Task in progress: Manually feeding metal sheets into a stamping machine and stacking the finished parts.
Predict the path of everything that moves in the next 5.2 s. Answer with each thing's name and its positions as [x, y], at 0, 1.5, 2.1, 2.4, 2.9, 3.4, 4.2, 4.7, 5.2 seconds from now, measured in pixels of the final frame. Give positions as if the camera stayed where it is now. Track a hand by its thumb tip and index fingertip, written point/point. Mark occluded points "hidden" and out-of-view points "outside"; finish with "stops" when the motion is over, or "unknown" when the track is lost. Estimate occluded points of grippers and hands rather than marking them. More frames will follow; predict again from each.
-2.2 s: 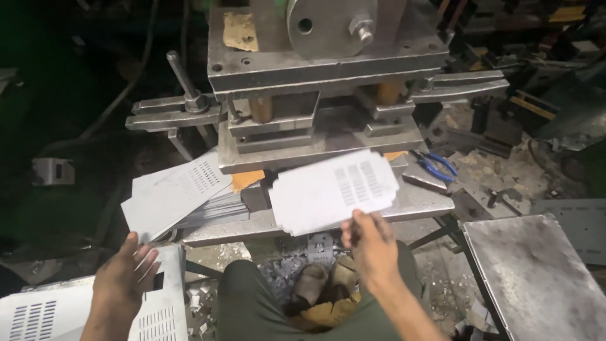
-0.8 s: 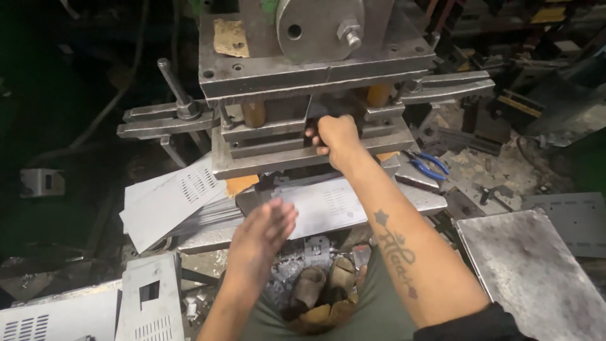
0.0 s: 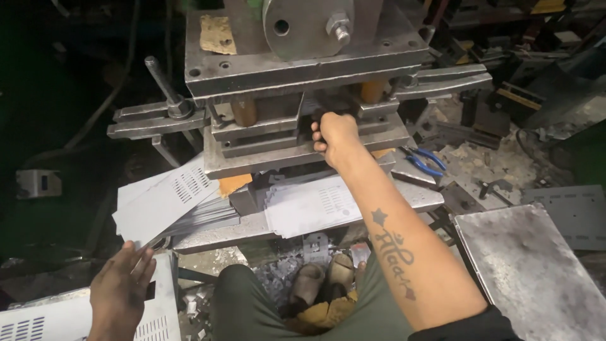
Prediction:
slotted metal sheet: [322, 108] [319, 207] [319, 207] [319, 207] [319, 207] [319, 207] hidden hidden hidden
slotted metal sheet: [169, 202] [302, 172] [325, 105] [327, 105] [323, 105] [319, 107] [318, 208] stops
slotted metal sheet: hidden [171, 195] [171, 195] [171, 195] [171, 195] [158, 208] [242, 190] [324, 108] [326, 108]
left hand: [123, 247]/[132, 248] [228, 205]/[234, 199] [229, 222]/[241, 216] [140, 244]/[144, 242] [132, 222]/[129, 245] [118, 262]/[128, 259] [175, 230]/[187, 230] [253, 179]/[270, 177] [162, 239]/[173, 237]
right hand: [327, 125]/[317, 120] [338, 217]/[332, 211] [318, 121]/[309, 119] [329, 121]/[322, 116] [326, 122]/[319, 120] [325, 120]/[316, 111] [342, 233]/[331, 238] [324, 124]/[318, 122] [324, 125]/[314, 119]

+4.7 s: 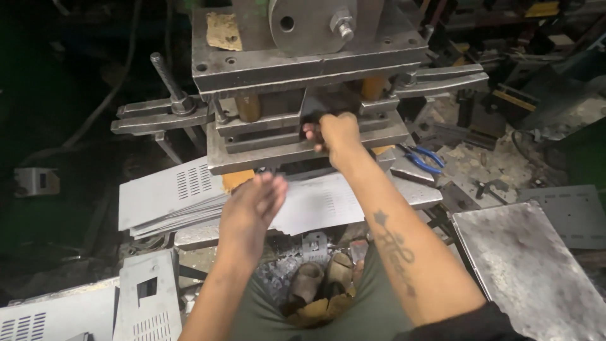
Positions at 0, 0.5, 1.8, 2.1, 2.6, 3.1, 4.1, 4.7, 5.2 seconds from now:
slotted metal sheet: [324, 108] [325, 107] [311, 120] [331, 189] [314, 200] [314, 200] [314, 200] [314, 200] hidden
slotted metal sheet: [170, 193] [170, 193] [154, 222] [139, 213] [321, 141] [323, 98] [323, 100] [312, 143] [324, 198]
slotted metal sheet: hidden hidden [191, 179] [191, 179] [191, 179] [191, 179] [169, 195] [132, 224] [255, 178]
left hand: [254, 176]/[271, 174] [164, 236]/[175, 234] [112, 276]/[119, 276] [92, 275]/[106, 269] [256, 162]/[268, 163] [204, 218]/[215, 214] [123, 242]/[126, 243] [99, 287]/[97, 279] [184, 218]/[190, 218]
right hand: [324, 123]/[318, 121] [324, 124]/[314, 119] [327, 125]/[323, 126] [352, 213]/[346, 211] [336, 155]/[327, 157] [327, 121]/[316, 116] [327, 121]/[321, 115] [336, 162]/[332, 158] [339, 221]/[332, 225]

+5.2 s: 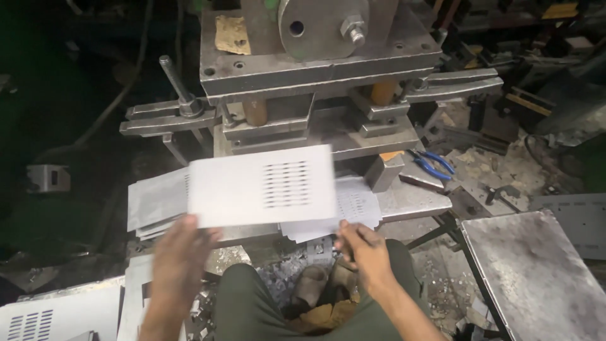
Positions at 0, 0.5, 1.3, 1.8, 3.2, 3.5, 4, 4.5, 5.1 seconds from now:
slotted metal sheet: [262, 186] [335, 108] [333, 110] [329, 114] [324, 207] stops
slotted metal sheet: [161, 199] [161, 199] [161, 199] [171, 198] [331, 123] [331, 107] [331, 107] [327, 111] [316, 141]
slotted metal sheet: hidden hidden hidden hidden [182, 193] [182, 193] [182, 193] [172, 202] [152, 228]
left hand: [191, 221]/[197, 221] [266, 174]/[281, 169] [132, 214]/[114, 231] [135, 247]/[142, 246] [264, 159]/[282, 157] [245, 219]/[256, 213] [105, 228]/[113, 243] [136, 250]/[142, 250] [115, 288]/[125, 280]
right hand: [345, 228]/[338, 232] [327, 124]/[323, 124] [334, 127]/[327, 121] [334, 128]/[324, 122] [336, 129]/[327, 133] [333, 125]/[326, 119] [336, 127]/[329, 122] [336, 129]/[330, 121] [340, 149]/[335, 149]

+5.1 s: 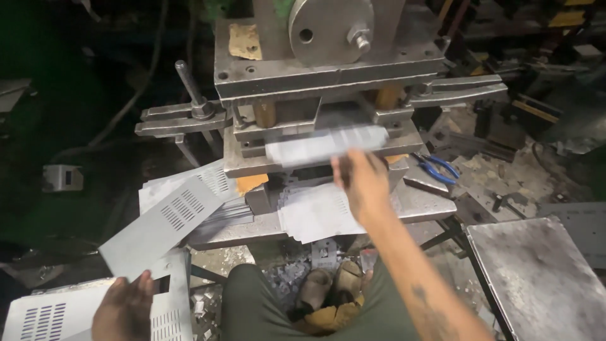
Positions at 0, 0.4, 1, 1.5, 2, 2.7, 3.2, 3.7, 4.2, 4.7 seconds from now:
slotted metal sheet: [327, 145] [335, 212] [335, 212] [335, 212] [335, 212] [335, 212] [335, 212] hidden hidden hidden
slotted metal sheet: [162, 228] [240, 192] [341, 115] [333, 134] [341, 115] [343, 118] [341, 119] [345, 218] stops
slotted metal sheet: [161, 190] [161, 190] [161, 190] [161, 190] [161, 190] [161, 190] [176, 218] [260, 201] [349, 119] [349, 112]
left hand: [125, 287]/[134, 279] [177, 237]/[188, 236] [284, 191]/[300, 186] [253, 264]/[265, 261] [234, 287]/[244, 282] [161, 220]/[151, 241] [140, 264]/[145, 265] [192, 235]/[205, 230] [276, 176]/[291, 169] [161, 245]/[165, 243]
right hand: [348, 153]/[343, 153] [356, 234]/[348, 246] [340, 126]/[336, 126] [346, 136]/[342, 134] [353, 134]/[346, 124] [348, 138]/[338, 131] [351, 130]/[347, 130] [357, 237]/[352, 250] [340, 130]/[333, 131] [352, 131]/[343, 125]

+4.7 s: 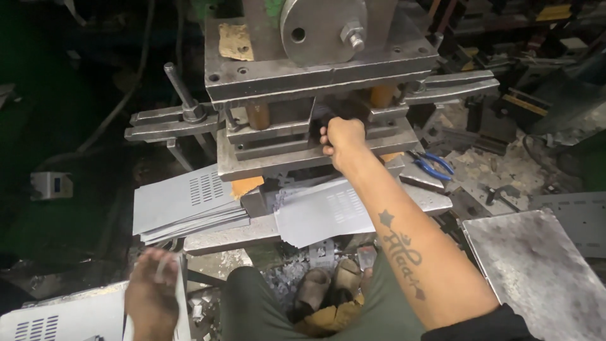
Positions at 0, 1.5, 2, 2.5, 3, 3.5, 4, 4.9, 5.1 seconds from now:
slotted metal sheet: [329, 112] [324, 174] [317, 218] [317, 218] [317, 218] [317, 218] [317, 218] hidden hidden
slotted metal sheet: [184, 199] [136, 237] [317, 167] [329, 108] [327, 115] [325, 118] [330, 177] [324, 211] [324, 211]
slotted metal sheet: hidden [183, 199] [183, 199] [183, 199] [183, 199] [183, 199] [165, 216] [332, 116] [328, 112]
left hand: [145, 253]/[150, 250] [97, 301]/[104, 300] [252, 188]/[261, 189] [252, 234]/[267, 230] [268, 297]/[270, 292] [133, 248]/[149, 268] [126, 266]/[128, 264] [262, 167]/[272, 164] [262, 215]/[276, 206]
right hand: [336, 130]/[326, 125] [353, 193]/[347, 191] [333, 201]/[327, 198] [331, 129]/[320, 123] [327, 129]/[323, 126] [331, 131]/[325, 127] [357, 197]/[350, 192] [322, 131]/[318, 132] [323, 128]/[314, 126]

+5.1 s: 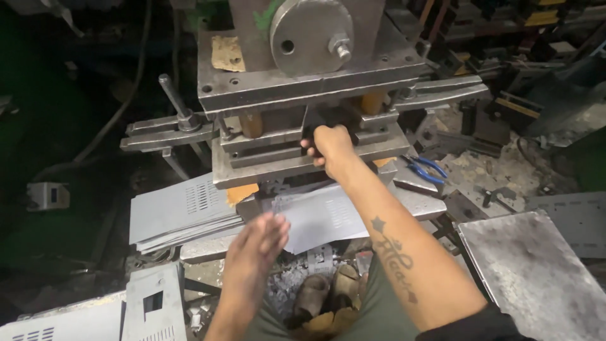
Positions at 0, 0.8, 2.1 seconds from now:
slotted metal sheet: [323, 119] [326, 121] [323, 221]
left hand: [259, 222]/[273, 213] [260, 294]/[264, 287] unknown
right hand: [319, 135]/[310, 133] [331, 139]/[326, 131] [418, 221]/[407, 222]

